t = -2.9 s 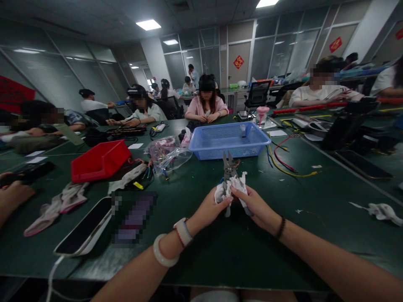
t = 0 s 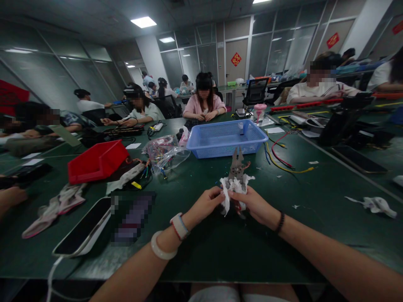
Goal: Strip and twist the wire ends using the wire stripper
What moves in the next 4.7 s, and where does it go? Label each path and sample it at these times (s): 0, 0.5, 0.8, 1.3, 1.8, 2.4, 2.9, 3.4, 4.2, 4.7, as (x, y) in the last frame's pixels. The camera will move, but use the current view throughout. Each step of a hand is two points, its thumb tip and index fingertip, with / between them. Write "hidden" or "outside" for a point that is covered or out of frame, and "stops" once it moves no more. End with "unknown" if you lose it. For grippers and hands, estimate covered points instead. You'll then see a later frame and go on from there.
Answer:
wire stripper with tissue-wrapped handles: (236, 177) (233, 179) (233, 179) (237, 180) (248, 173) (242, 176) (243, 175) (255, 165) (252, 170) (253, 168)
blue wire with exposed copper strands: (236, 170) (243, 167) (243, 168) (226, 179) (229, 172) (226, 171) (228, 171) (227, 173) (220, 173) (215, 159)
left hand: (229, 196)/(230, 194) (230, 196)/(230, 194) (231, 199)/(229, 196) (233, 201)/(232, 196) (234, 203)/(231, 188) (233, 201)/(227, 187) (230, 200)/(227, 189) (221, 185)/(224, 191) (212, 179)/(212, 188) (202, 177)/(200, 185)
right hand: (228, 193)/(230, 194) (230, 193)/(232, 197) (228, 192)/(231, 194) (226, 197)/(226, 192) (234, 185)/(232, 180) (229, 191)/(226, 185) (230, 187)/(229, 185) (250, 170)/(248, 163) (257, 176)/(250, 162) (258, 174)/(253, 163)

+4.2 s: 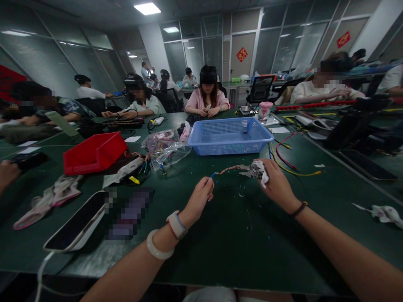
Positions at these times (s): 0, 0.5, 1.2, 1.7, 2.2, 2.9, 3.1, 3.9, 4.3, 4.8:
wire stripper with tissue-wrapped handles: (256, 171) (257, 169) (241, 178) (243, 178) (244, 184) (247, 197) (245, 193) (249, 179) (248, 179) (258, 168)
blue wire with exposed copper strands: (222, 172) (218, 157) (238, 169) (235, 165) (232, 163) (223, 173) (226, 167) (228, 172) (224, 171) (226, 168)
left hand: (214, 179)/(213, 187) (204, 175)/(201, 184) (218, 184)/(213, 195) (221, 185)/(225, 190) (222, 187)/(228, 194) (226, 194)/(229, 200) (225, 188)/(226, 190) (219, 182)/(223, 184) (213, 178)/(217, 185) (220, 184)/(223, 185)
right hand: (261, 177)/(254, 162) (262, 175)/(257, 163) (252, 186)/(244, 174) (253, 184)/(246, 177) unknown

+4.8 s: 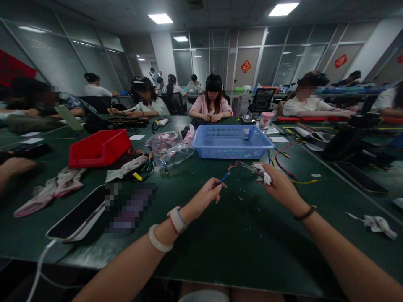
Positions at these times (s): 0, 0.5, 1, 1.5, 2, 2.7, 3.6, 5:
wire stripper with tissue-wrapped handles: (259, 172) (245, 180) (245, 181) (245, 181) (244, 183) stops
blue wire with exposed copper strands: (229, 170) (227, 188) stops
left hand: (223, 184)/(225, 186) (226, 190)/(231, 190) (226, 190)/(230, 190) (226, 190)/(230, 189) (225, 190)/(229, 191) (226, 189)/(230, 190) (226, 189)/(231, 194) (225, 188)/(231, 189)
right hand: (263, 181)/(254, 167) (262, 184)/(248, 168) (262, 184)/(247, 167) (261, 181)/(247, 166) (257, 183)/(246, 172) (256, 180)/(247, 173) (259, 182)/(249, 169) (256, 186)/(247, 175)

